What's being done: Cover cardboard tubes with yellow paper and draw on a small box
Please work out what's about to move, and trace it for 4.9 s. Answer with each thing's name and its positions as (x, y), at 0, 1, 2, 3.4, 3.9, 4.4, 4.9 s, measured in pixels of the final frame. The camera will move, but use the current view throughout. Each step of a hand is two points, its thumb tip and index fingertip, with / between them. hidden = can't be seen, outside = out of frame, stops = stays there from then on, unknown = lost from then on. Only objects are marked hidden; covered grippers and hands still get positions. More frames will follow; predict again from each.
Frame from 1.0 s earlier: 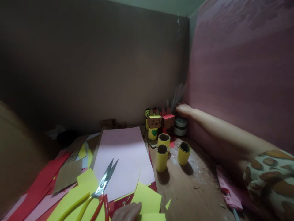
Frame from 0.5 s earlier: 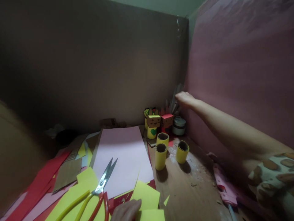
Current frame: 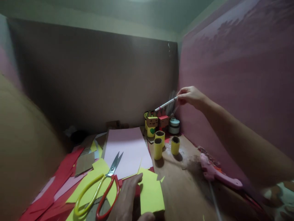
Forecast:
white pen with pink band: (166, 104) (188, 189) (212, 211) (193, 209) (192, 219) outside outside
small cardboard box with yellow top: (152, 199) (152, 199) (152, 199) (155, 184) (156, 186) (160, 191) (159, 190)
left hand: (146, 207)/(140, 177) outside/(156, 194) outside (159, 201)/(156, 175) (158, 203)/(150, 175) (161, 209)/(151, 179) (162, 208)/(151, 176)
right hand: (177, 98)/(175, 99) (166, 197)/(163, 203) (189, 212)/(186, 207) (170, 200)/(161, 202) (172, 208)/(163, 201) (168, 206)/(168, 209) (164, 206)/(166, 206)

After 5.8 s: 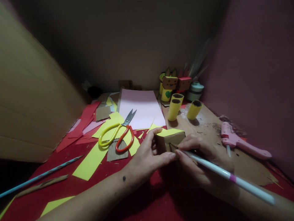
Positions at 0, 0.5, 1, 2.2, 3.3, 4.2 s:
white pen with pink band: (220, 170) (217, 167) (219, 169) (220, 169) (220, 173) (226, 172)
right hand: (178, 153)/(180, 151) (179, 149)/(181, 150) (181, 150)/(183, 152) (181, 149)/(183, 151) (181, 153)/(182, 153) (183, 150)/(186, 154)

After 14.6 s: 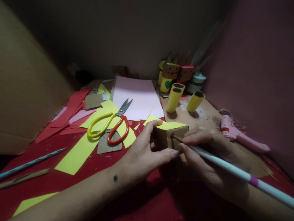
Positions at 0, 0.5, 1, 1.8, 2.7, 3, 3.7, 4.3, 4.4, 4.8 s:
right hand: (184, 146)/(186, 147) (182, 149)/(185, 150) (185, 147)/(189, 152) (183, 148)/(187, 150) (184, 143)/(187, 145) (184, 145)/(187, 148) (184, 144)/(187, 146) (186, 142)/(190, 146) (186, 142)/(190, 146) (187, 143)/(192, 149)

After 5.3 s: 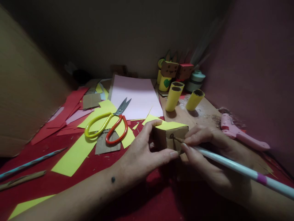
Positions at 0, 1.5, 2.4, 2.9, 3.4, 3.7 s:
white pen with pink band: (240, 169) (237, 168) (236, 171) (246, 160) (243, 160) (242, 141)
small cardboard box with yellow top: (172, 136) (172, 136) (172, 136) (172, 135) (168, 136) (163, 133)
left hand: (179, 151)/(166, 124) (179, 151)/(166, 124) (179, 149)/(166, 123) (178, 150)/(167, 124) (178, 149)/(163, 119) (176, 145)/(161, 118)
right hand: (186, 144)/(190, 149) (185, 143)/(188, 146) (182, 147)/(186, 148) (188, 142)/(194, 144) (187, 148)/(193, 151) (188, 140)/(193, 139)

